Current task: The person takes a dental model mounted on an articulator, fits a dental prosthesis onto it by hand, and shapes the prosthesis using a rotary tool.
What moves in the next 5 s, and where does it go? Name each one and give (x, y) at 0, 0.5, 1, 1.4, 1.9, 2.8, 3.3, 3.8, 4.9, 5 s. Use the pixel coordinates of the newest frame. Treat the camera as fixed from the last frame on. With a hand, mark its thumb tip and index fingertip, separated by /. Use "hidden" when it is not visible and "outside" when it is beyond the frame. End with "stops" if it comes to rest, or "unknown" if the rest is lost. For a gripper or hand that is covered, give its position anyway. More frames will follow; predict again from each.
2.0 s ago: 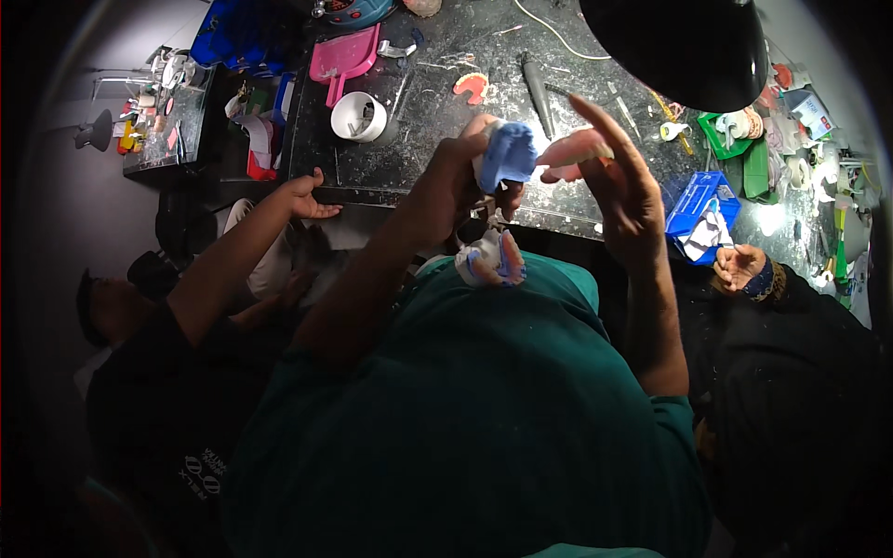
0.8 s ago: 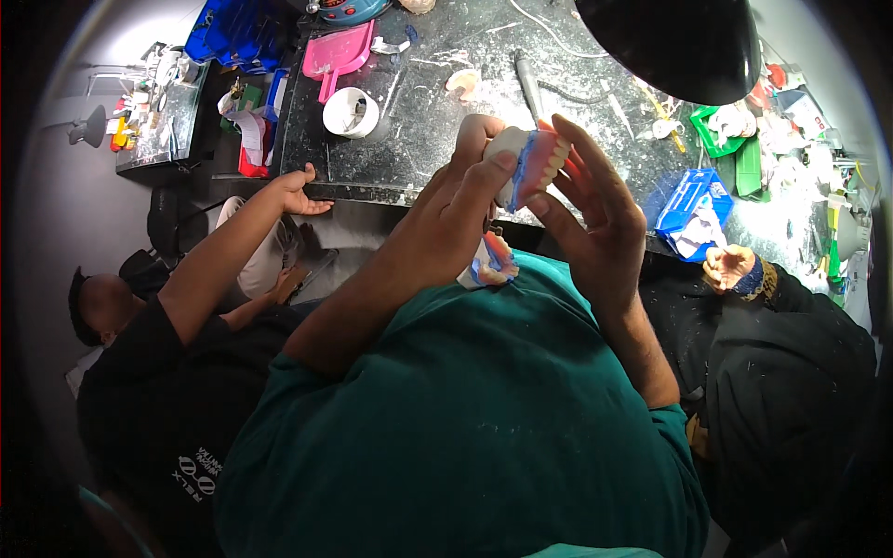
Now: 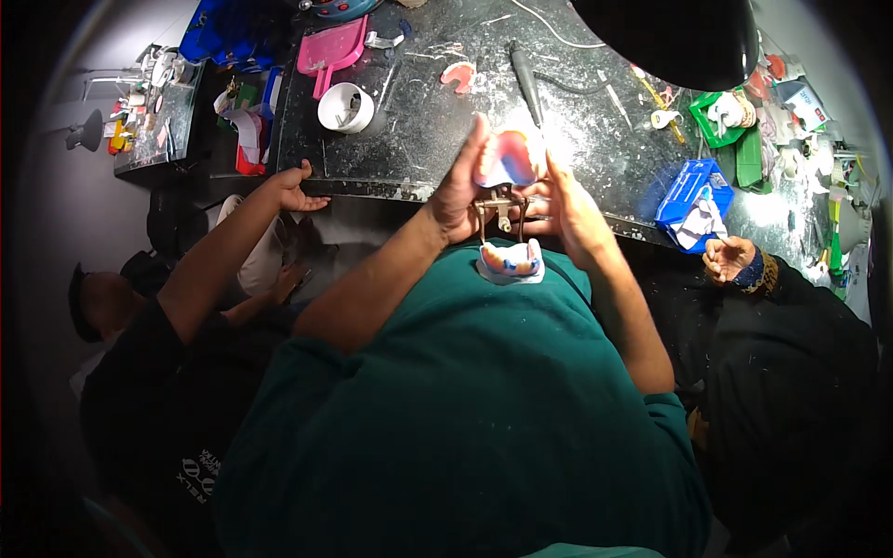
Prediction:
articulator with dental models: (504, 208) (520, 210) (515, 210) (517, 209) (517, 211) (501, 166) (511, 178) (515, 197) (512, 206) (511, 209)
pink upper denture: (509, 151) (534, 158) (531, 154) (533, 148) (531, 150) (537, 174) (553, 185) hidden (544, 215) (543, 218)
left hand: (470, 118)/(527, 146) (514, 147)/(532, 146) (503, 142)/(537, 147) (504, 137)/(535, 151) (501, 138)/(530, 149) (518, 200)/(508, 127) (520, 218)/(529, 145) (519, 233)/(533, 168) (506, 239)/(534, 196) (505, 239)/(534, 200)
right hand: (551, 151)/(526, 164) (560, 154)/(530, 152) (566, 154)/(530, 156) (566, 152)/(533, 150) (561, 156)/(536, 155) (571, 165)/(577, 119) (544, 187)/(550, 130) (545, 205)/(569, 176) (548, 215)/(541, 166) (547, 217)/(536, 171)

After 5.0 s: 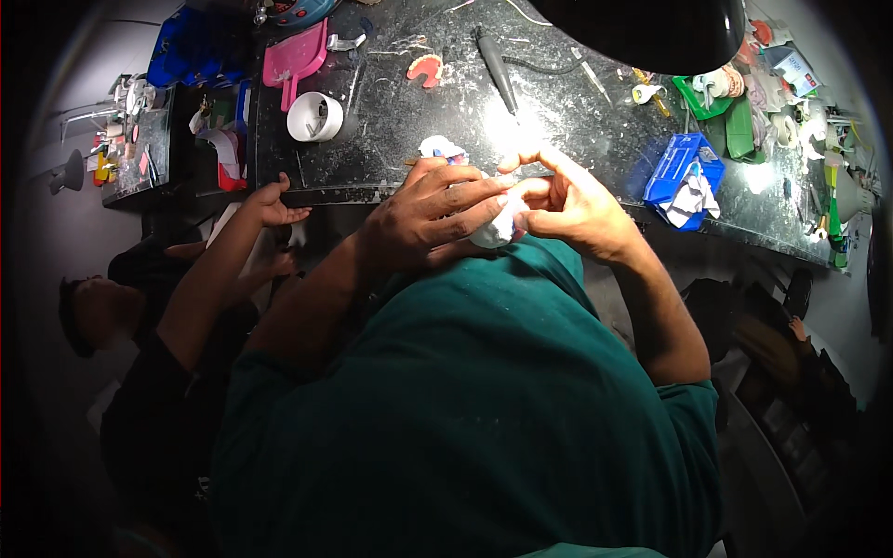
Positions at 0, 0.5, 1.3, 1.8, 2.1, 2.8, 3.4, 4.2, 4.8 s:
articulator with dental models: (481, 212) (488, 223) (478, 205) (481, 216) (487, 223) (495, 219) (468, 168) (465, 191) (469, 192)
pink upper denture: (516, 218) (526, 230) (513, 214) (517, 222) (520, 231) (513, 198) (505, 168) (496, 168) (508, 175)
left hand: (480, 242)/(504, 201) (484, 256)/(515, 229) (496, 234)/(487, 176) (495, 249)/(494, 188) (496, 257)/(504, 199) (500, 248)/(509, 194) (490, 185)/(474, 137) (480, 170)/(465, 146) (485, 194)/(465, 164)
right hand: (520, 217)/(506, 168) (526, 232)/(501, 189) (520, 215)/(521, 165) (516, 215)/(518, 170) (519, 225)/(520, 181) (522, 216)/(546, 197) (513, 195)/(532, 137) (487, 184)/(506, 132) (525, 189)/(552, 168)

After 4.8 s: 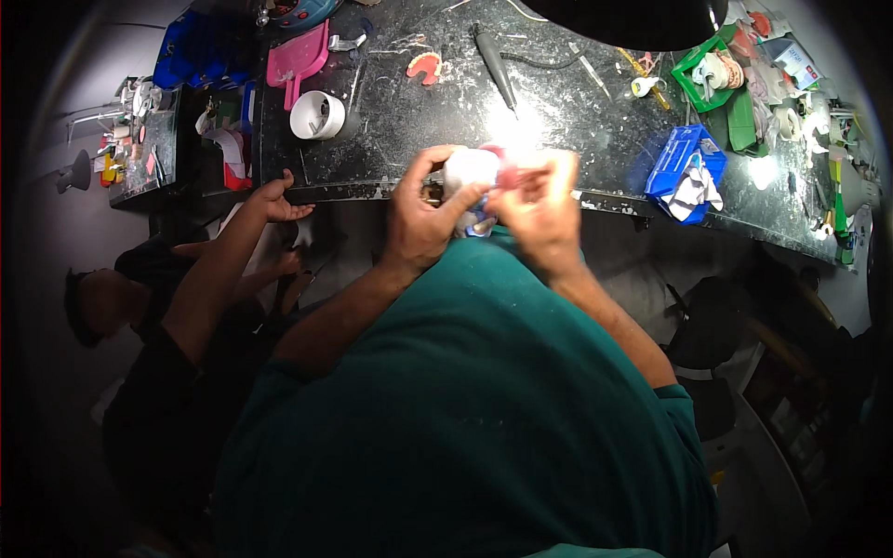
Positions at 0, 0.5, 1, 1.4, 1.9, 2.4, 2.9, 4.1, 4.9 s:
articulator with dental models: (465, 184) (442, 170) (437, 192) (462, 209) (464, 216) (462, 210) (465, 208) (463, 212) (470, 199)
pink upper denture: (504, 167) (541, 148) (560, 173) (589, 179) (567, 193) (531, 189) (521, 168) (507, 162) (511, 129)
left hand: (480, 185)/(461, 156) (397, 115)/(439, 112) (380, 129)/(446, 137) (428, 139)/(483, 143) (433, 148)/(478, 154) (420, 139)/(483, 151) (463, 153)/(474, 143) (468, 159)/(471, 147) (433, 126)/(482, 137)
right hand: (521, 180)/(548, 160) (553, 155)/(573, 124) (570, 175)/(570, 145) (590, 177)/(572, 143) (578, 191)/(541, 144) (547, 182)/(533, 149) (538, 160)/(522, 144) (525, 143)/(508, 123) (546, 121)/(526, 104)

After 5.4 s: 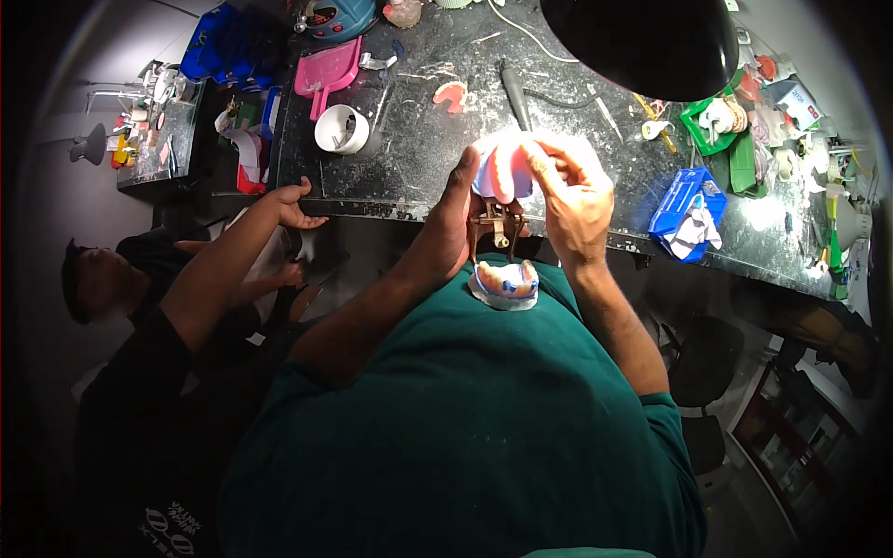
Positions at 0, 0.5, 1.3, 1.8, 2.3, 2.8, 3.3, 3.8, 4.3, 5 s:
articulator with dental models: (498, 226) (505, 232) (502, 237) (502, 239) (499, 234) (499, 243) (501, 249) (501, 247) (504, 247) (507, 243)
pink upper denture: (509, 165) (514, 166) (506, 175) (510, 177) (500, 170) (501, 184) (506, 186) (504, 194) (507, 191) (512, 181)
left hand: (463, 146)/(513, 161) (491, 162)/(512, 153) (475, 157)/(515, 168) (484, 155)/(520, 167) (470, 151)/(512, 166) (470, 150)/(512, 172) (480, 154)/(516, 173) (476, 158)/(517, 178) (476, 165)/(518, 184) (485, 185)/(511, 168)
right hand: (528, 151)/(530, 141) (524, 160)/(531, 152) (538, 167)/(508, 169) (539, 162)/(510, 161) (543, 169)/(519, 169) (528, 161)/(501, 166) (530, 168)/(507, 171) (528, 179)/(509, 181) (536, 193)/(509, 183) (543, 188)/(512, 179)

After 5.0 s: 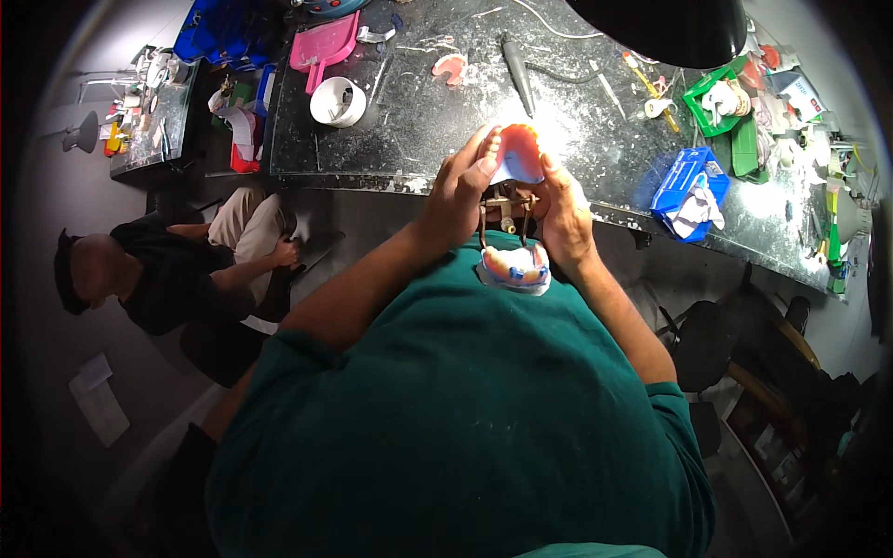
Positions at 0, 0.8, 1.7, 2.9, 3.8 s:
articulator with dental models: (511, 212) (524, 256) (519, 220) (507, 232) (509, 229)
pink upper denture: (516, 149) (538, 165) (512, 135) (507, 159) (511, 157)
left hand: (489, 151)/(515, 136) (506, 186)/(533, 135) (525, 153)/(527, 124) (510, 179)/(515, 141) (511, 176)/(523, 147)
right hand: (548, 156)/(515, 148) (587, 191)/(527, 146) (558, 142)/(512, 150) (535, 145)/(523, 140) (547, 141)/(534, 134)

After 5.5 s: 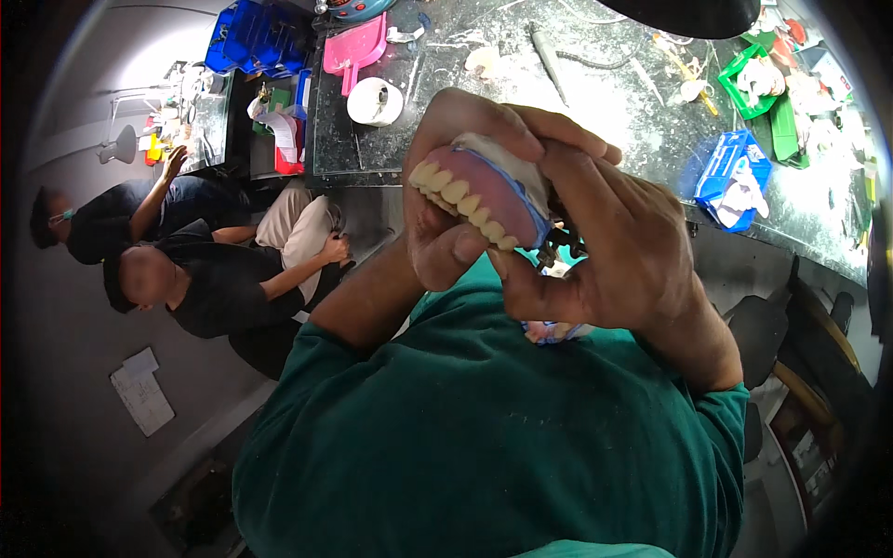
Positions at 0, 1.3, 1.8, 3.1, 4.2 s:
articulator with dental models: (547, 237) (543, 215) (547, 215) (538, 215) (546, 268)
pink upper denture: (474, 195) (492, 155) (497, 155) (495, 218) (515, 299)
left hand: (495, 244)/(535, 124) (512, 172)/(529, 109) (513, 175)/(534, 113) (537, 265)/(546, 145) (547, 355)/(589, 236)
right hand: (512, 240)/(531, 148) (518, 200)/(540, 123) (522, 194)/(544, 120) (518, 280)/(547, 152) (539, 390)/(566, 230)

